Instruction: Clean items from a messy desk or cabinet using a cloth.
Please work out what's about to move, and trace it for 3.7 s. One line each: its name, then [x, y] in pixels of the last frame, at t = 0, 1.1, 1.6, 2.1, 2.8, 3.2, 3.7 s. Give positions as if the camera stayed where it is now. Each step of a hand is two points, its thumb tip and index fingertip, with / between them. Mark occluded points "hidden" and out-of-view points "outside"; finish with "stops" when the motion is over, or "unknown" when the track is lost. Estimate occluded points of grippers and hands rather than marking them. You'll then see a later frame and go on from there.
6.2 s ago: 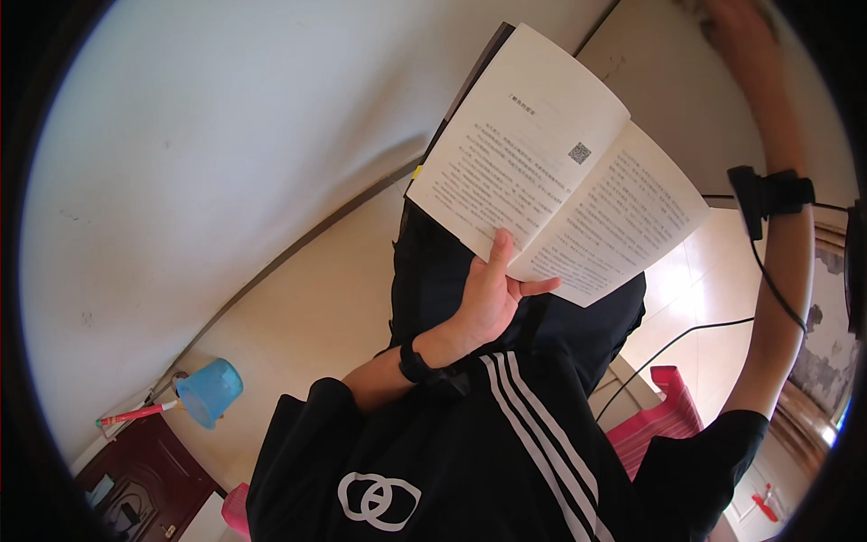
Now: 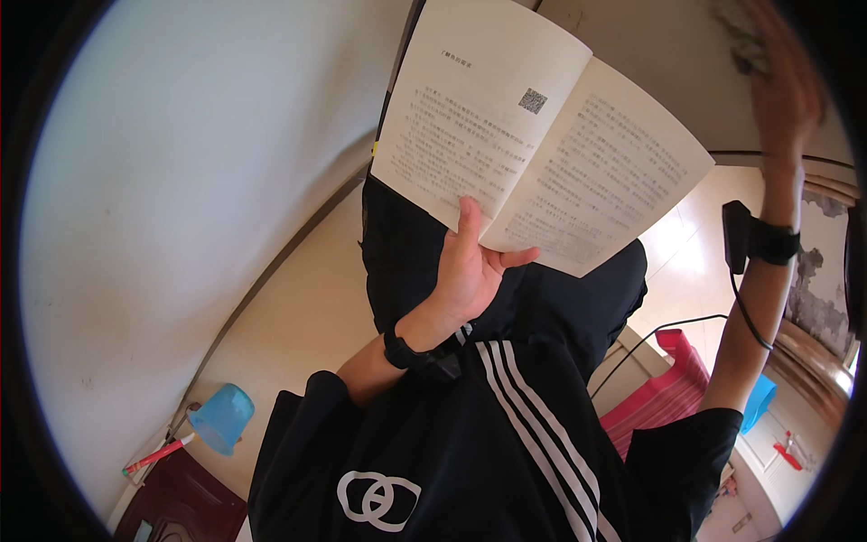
gray patterned cloth: [746, 38] [734, 29] [652, 60] [666, 8] outside [618, 62] [758, 50]
right hand: [730, 29]/[742, 17] [750, 65]/[720, 3] [674, 82]/[649, 49] [687, 28]/outside [745, 33]/outside [624, 103]/[617, 70] [785, 88]/[767, 32]

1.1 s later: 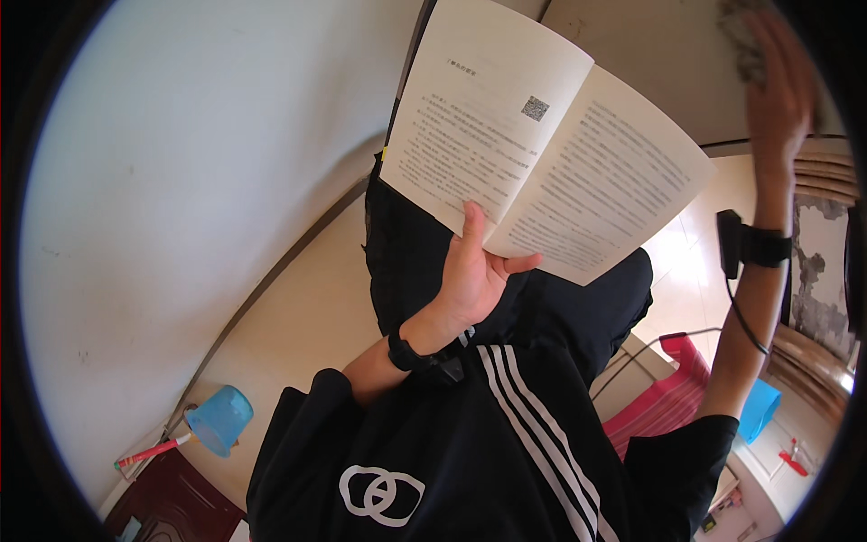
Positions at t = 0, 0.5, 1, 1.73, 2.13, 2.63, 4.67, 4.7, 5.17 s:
gray patterned cloth: [748, 43] [664, 70] [681, 19] [720, 11] [630, 70] [770, 65] outside outside [625, 70]
right hand: [761, 80]/[735, 18] [685, 93]/[663, 59] [700, 39]/[681, 3] [757, 47]/outside [635, 112]/[629, 79] [794, 103]/[780, 48] unknown

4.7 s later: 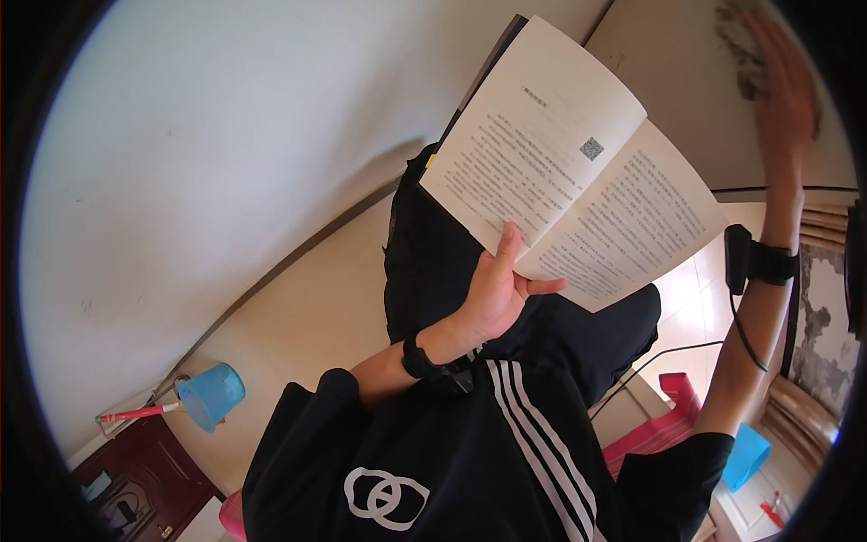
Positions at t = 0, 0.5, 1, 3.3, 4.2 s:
open book: [580, 190] [575, 192] [577, 193] [564, 194] [565, 174]
gray patterned cloth: [744, 51] [657, 114] hidden [628, 103] [743, 79]
left hand: [504, 222]/[544, 216] [503, 225]/[540, 217] [500, 228]/[528, 221] [487, 226]/[524, 221] [480, 213]/[526, 205]
right hand: [769, 86]/[740, 21] [665, 146]/[651, 120] unknown

